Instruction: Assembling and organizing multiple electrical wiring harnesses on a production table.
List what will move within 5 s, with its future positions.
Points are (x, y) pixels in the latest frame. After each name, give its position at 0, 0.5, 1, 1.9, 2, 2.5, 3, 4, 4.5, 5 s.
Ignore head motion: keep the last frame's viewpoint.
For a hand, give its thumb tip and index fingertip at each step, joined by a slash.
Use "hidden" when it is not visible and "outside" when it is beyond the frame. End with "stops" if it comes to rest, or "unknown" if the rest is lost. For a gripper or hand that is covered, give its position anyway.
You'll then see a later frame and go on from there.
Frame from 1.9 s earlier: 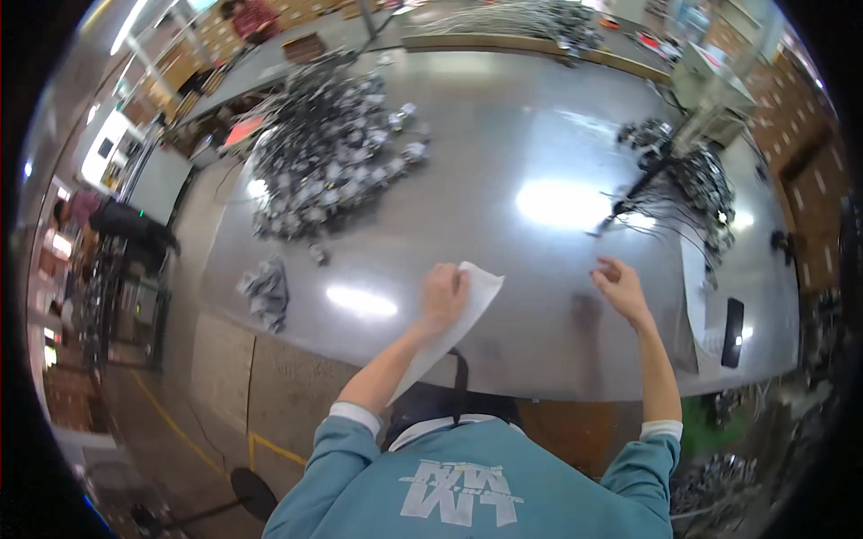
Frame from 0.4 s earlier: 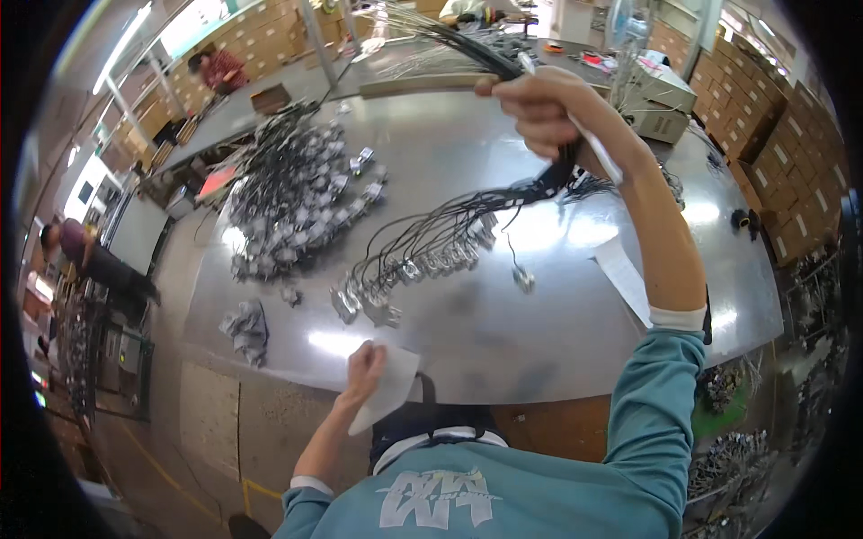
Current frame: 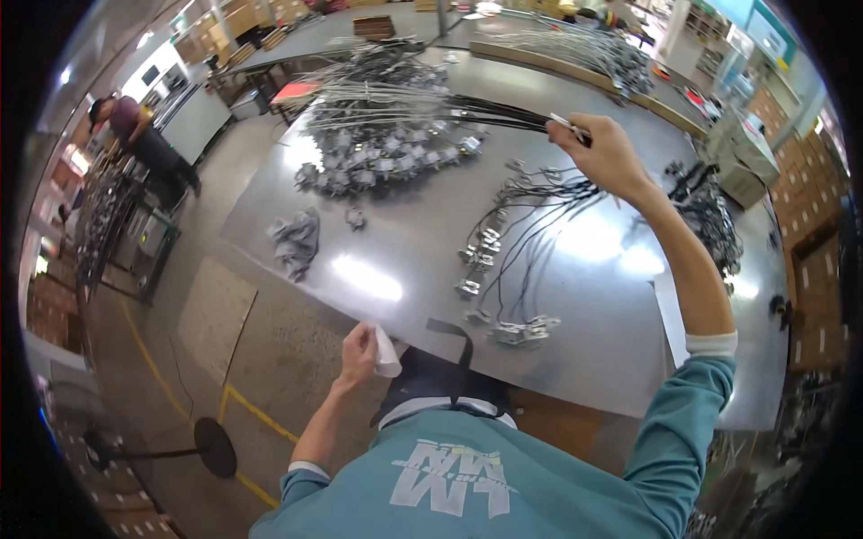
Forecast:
bundle of black wires with metal connectors: (566, 198) (599, 185) (563, 258) (542, 249) (538, 253) (544, 241) (545, 243) (557, 239) stops
white backing paper strip: (386, 354) (373, 349) (380, 355) (376, 350) (377, 338) (444, 303) (439, 303) (428, 288) (493, 346) (471, 353)
left hand: (374, 328)/(378, 332) (362, 324)/(367, 328) (372, 332)/(376, 332) (369, 326)/(374, 327) (375, 314)/(379, 317) (463, 259)/(477, 252) (456, 263)/(457, 255) (441, 239)/(445, 246) (542, 311)/(550, 314) (509, 316)/(516, 313)
right hand: (548, 130)/(562, 141) (652, 71)/(645, 92) (607, 222)/(609, 227) (572, 205)/(578, 196) (563, 212)/(570, 194) (469, 297)/(483, 258) (539, 343)/(520, 297) (470, 315)/(483, 284) (590, 305)/(607, 286) (602, 322)/(614, 305)

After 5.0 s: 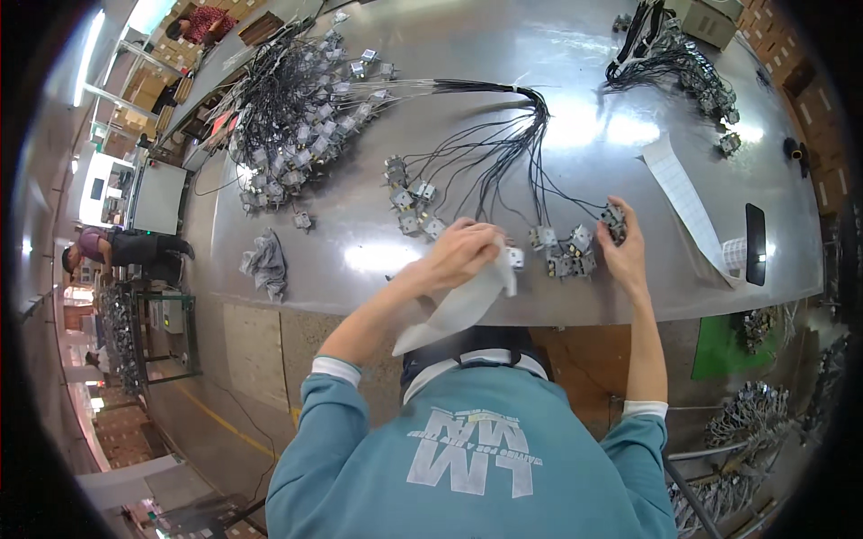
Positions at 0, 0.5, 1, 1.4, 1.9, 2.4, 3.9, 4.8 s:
bundle of black wires with metal connectors: (519, 141) (514, 156) (511, 160) (506, 159) (515, 159) (529, 149) (540, 150) (543, 146)
white backing paper strip: (465, 303) (406, 292) (402, 290) (456, 311) (470, 310) (499, 332) (501, 306) (497, 310)
left hand: (492, 251)/(501, 244) (431, 244)/(443, 243) (395, 239)/(408, 254) (464, 278)/(473, 254) (474, 278)/(472, 269) (531, 294)/(534, 285) (501, 274)/(497, 272) (488, 286)/(491, 271)
right hand: (603, 222)/(612, 198) (611, 239)/(606, 202) (561, 264)/(559, 229) (534, 265)/(535, 228) (532, 275)/(528, 249) (578, 253)/(566, 232) (560, 256)/(567, 240) (531, 264)/(526, 245)

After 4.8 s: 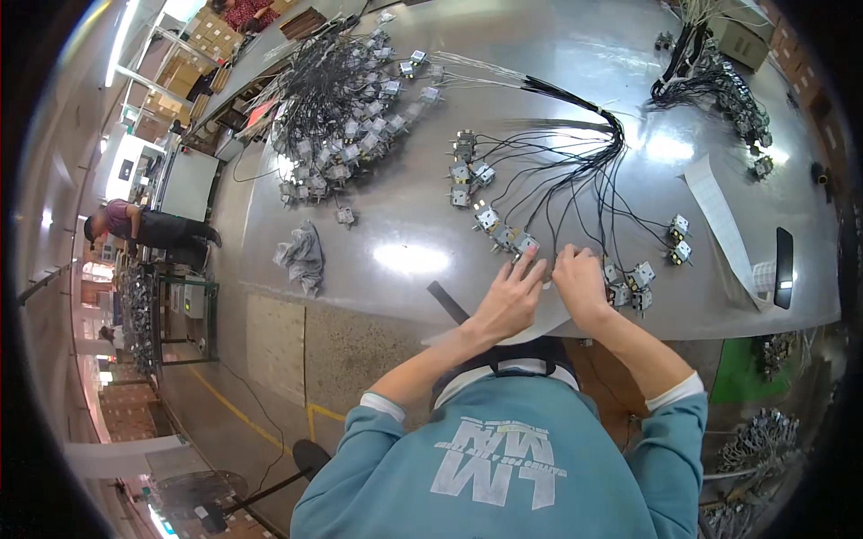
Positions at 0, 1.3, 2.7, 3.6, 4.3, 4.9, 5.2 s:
bundle of black wires with metal connectors: (589, 162) (594, 167) (570, 164) (569, 163) (564, 152) stops
white backing paper strip: (537, 321) (554, 329) (480, 301) (495, 294) (522, 296) (563, 254) (540, 258)
left hand: (530, 296)/(534, 281) (563, 301)/(565, 294) (499, 258)/(493, 261) (501, 249)/(501, 240) (507, 281)/(505, 268) (511, 337)/(509, 316) (484, 306)/(475, 296)
right hand: (572, 277)/(568, 258) (681, 280)/(663, 258) (560, 284)/(563, 265) (599, 258)/(601, 234) (540, 293)/(537, 278) (664, 155)/(671, 140) (731, 54)/(728, 41)

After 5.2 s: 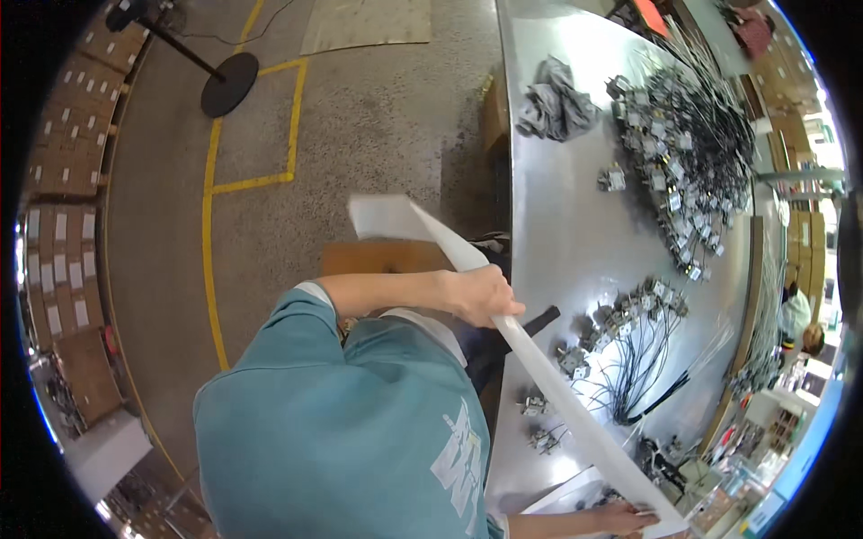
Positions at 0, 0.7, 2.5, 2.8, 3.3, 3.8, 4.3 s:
white backing paper strip: (539, 367) (565, 346) (573, 376) (563, 359) (539, 345) (471, 233) (345, 224)
left hand: (498, 326)/(505, 313) (574, 356)/(607, 337) (516, 383)/(551, 360) (520, 369)/(555, 344) (516, 363)/(547, 347) (440, 233)/(456, 229) (344, 223)/(349, 227)
right hand: (659, 507)/(665, 502) (544, 359)/(570, 340) (514, 361)/(529, 347) (501, 350)/(527, 333) (480, 355)/(511, 326) (503, 369)/(534, 328) (485, 362)/(497, 329)

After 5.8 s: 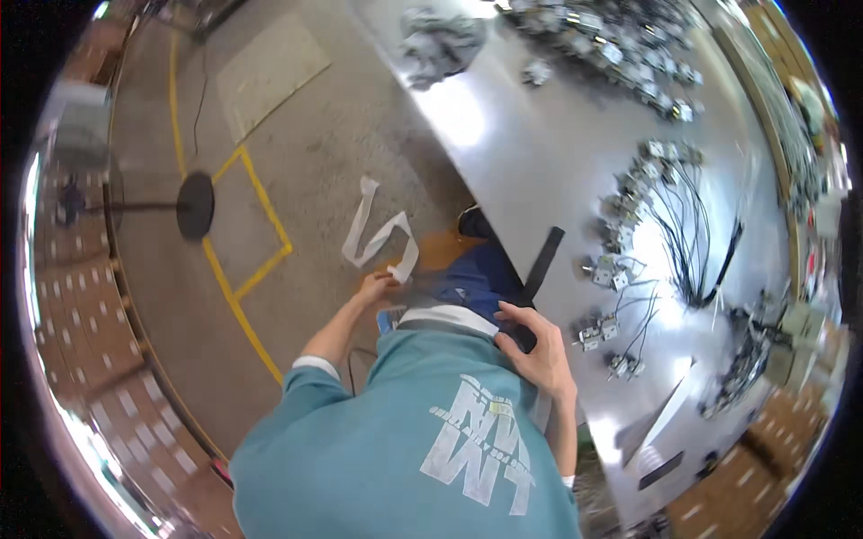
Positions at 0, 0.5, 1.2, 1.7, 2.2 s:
left hand: (389, 281)/(388, 275) (401, 246)/(401, 237) (460, 263)/(467, 252) (421, 240)/(423, 226) (419, 282)/(423, 268)
right hand: (501, 339)/(502, 303) (554, 353)/(564, 327) (543, 352)/(551, 327) (550, 333)/(556, 313) (465, 186)/(443, 151)

